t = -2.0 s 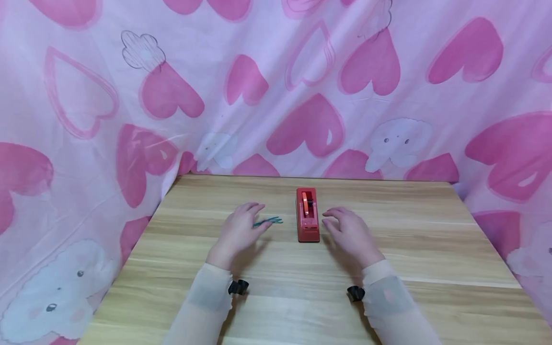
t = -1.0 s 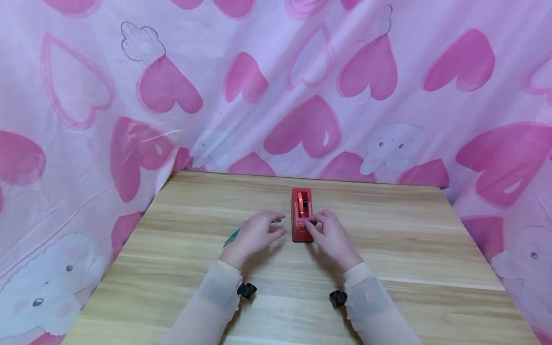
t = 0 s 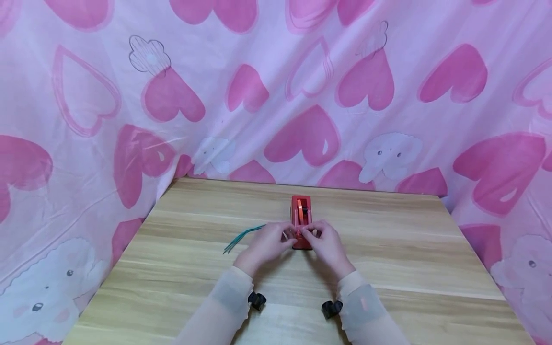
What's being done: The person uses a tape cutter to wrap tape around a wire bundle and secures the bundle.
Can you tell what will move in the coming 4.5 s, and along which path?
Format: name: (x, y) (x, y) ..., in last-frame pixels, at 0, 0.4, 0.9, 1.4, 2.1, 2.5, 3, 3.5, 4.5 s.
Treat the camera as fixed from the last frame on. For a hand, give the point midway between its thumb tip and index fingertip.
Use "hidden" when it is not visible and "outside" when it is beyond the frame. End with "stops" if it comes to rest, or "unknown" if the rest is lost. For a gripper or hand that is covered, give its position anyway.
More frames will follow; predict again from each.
strip of clear tape: (301, 227) (301, 227) (301, 225) (302, 227) (302, 232) (302, 236) (303, 239) stops
left hand: (298, 239) (299, 239) (298, 238) (298, 238) (297, 237) (297, 237) (297, 237) (297, 237) (267, 229)
right hand: (303, 231) (303, 231) (305, 227) (307, 231) (306, 240) (307, 244) (306, 249) stops

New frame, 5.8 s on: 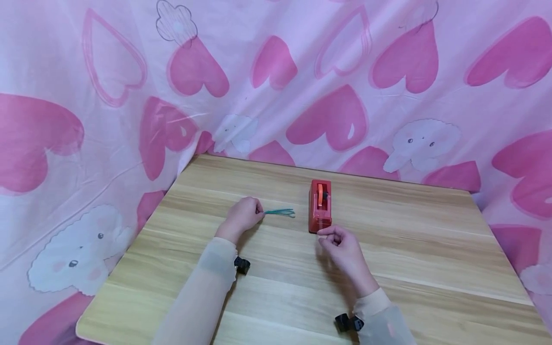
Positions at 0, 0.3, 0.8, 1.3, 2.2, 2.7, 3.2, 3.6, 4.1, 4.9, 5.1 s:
green wire bundle: (263, 213) (263, 213) (263, 214) (262, 215) (263, 213) (267, 215) (280, 224) (293, 226) (309, 227) (317, 228) (318, 228)
left hand: (262, 216) (263, 217) (263, 218) (261, 218) (263, 216) (267, 218) (280, 227) (294, 229) (308, 230) (318, 229) (318, 230)

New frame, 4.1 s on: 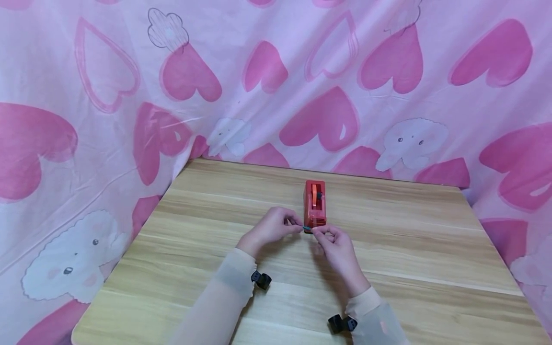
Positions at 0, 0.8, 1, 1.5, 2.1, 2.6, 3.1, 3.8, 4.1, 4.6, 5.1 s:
right hand: (315, 233) (314, 234) (315, 235) (315, 234) (314, 236) (315, 236) (314, 237) (320, 245) (330, 226) (320, 225) (318, 229)

